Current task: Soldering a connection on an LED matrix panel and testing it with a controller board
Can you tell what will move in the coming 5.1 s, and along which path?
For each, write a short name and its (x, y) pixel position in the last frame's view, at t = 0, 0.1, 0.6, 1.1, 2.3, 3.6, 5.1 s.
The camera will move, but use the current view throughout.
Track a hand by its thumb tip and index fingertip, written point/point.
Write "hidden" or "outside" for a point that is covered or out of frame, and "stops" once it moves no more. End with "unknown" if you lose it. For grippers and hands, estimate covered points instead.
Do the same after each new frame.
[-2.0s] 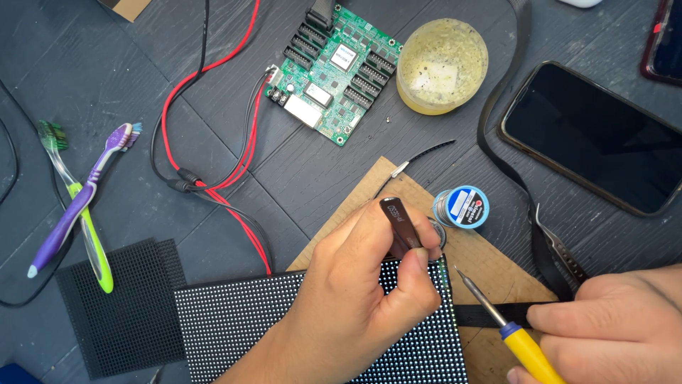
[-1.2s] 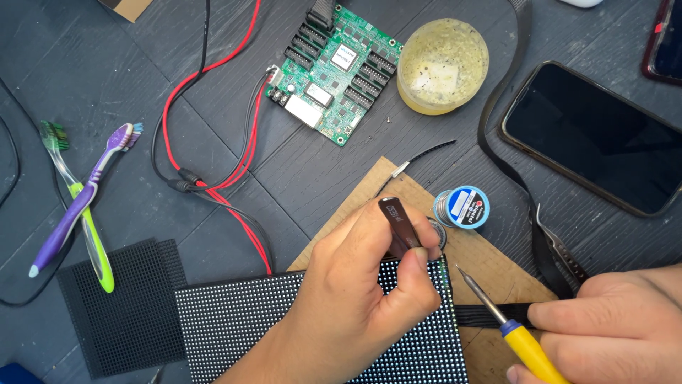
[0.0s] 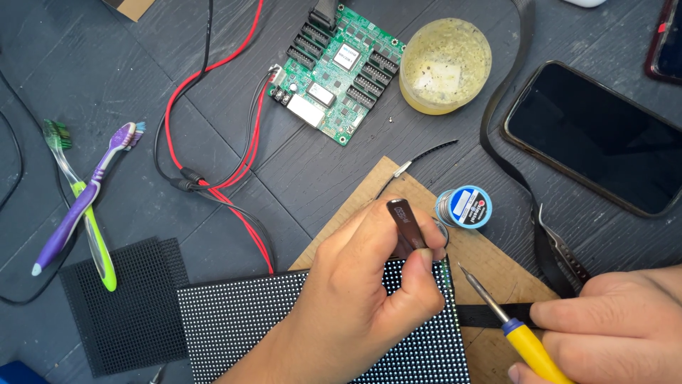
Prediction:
right hand: (525, 360)/(529, 353) (520, 360)/(539, 348) (528, 357)/(528, 353) (526, 356)/(527, 353) (516, 359)/(549, 348) (521, 356)/(526, 358) (537, 354)/(528, 351)

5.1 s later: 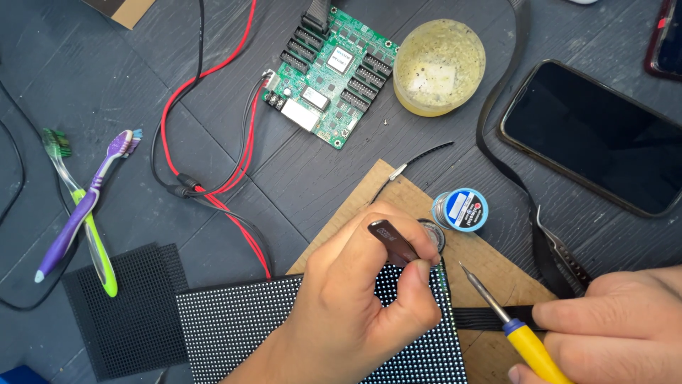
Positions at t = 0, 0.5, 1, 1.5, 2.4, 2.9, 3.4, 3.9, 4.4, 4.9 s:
right hand: (536, 355)/(525, 353) (529, 357)/(537, 352) (537, 354)/(524, 353) (548, 342)/(525, 358) (549, 343)/(521, 356) (538, 345)/(524, 356) (545, 341)/(522, 358) (547, 333)/(526, 357) (540, 339)/(524, 363) (544, 345)/(524, 361)

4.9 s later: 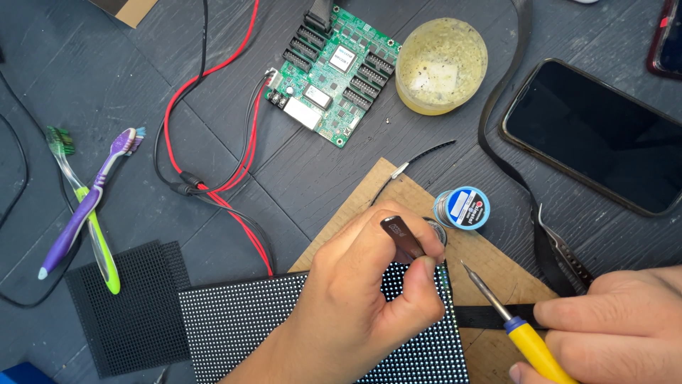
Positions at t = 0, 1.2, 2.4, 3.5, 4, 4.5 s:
soldering iron with yellow and blue handle: (529, 342) outside outside outside outside outside
black tweezers: (406, 242) (382, 297) hidden outside outside outside
left hand: (422, 261)/(431, 248) (434, 308)/(419, 285) unknown
right hand: (544, 344)/(524, 360) outside outside outside outside (474, 338)/(451, 319)

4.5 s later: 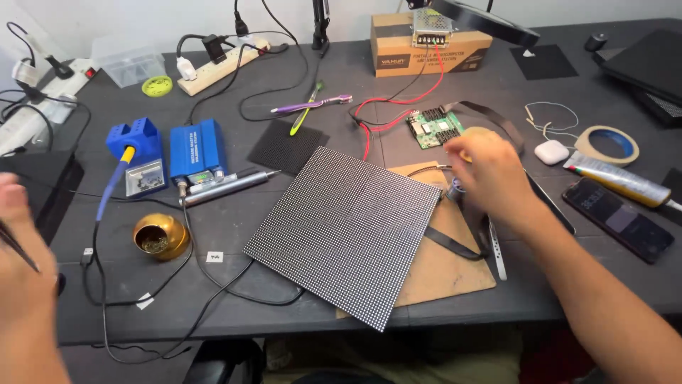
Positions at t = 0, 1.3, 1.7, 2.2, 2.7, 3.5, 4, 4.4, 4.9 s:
black tweezers: (15, 245) (303, 272) (308, 271) (297, 294) (295, 289) (299, 294) stops
left hand: (24, 184)/(32, 195) (329, 276)/(330, 263) (322, 292)/(334, 266) (311, 289)/(299, 291) (313, 288)/(315, 269) (326, 296)/(326, 273) stops
right hand: (450, 157)/(447, 150) (432, 138)/(424, 138) stops

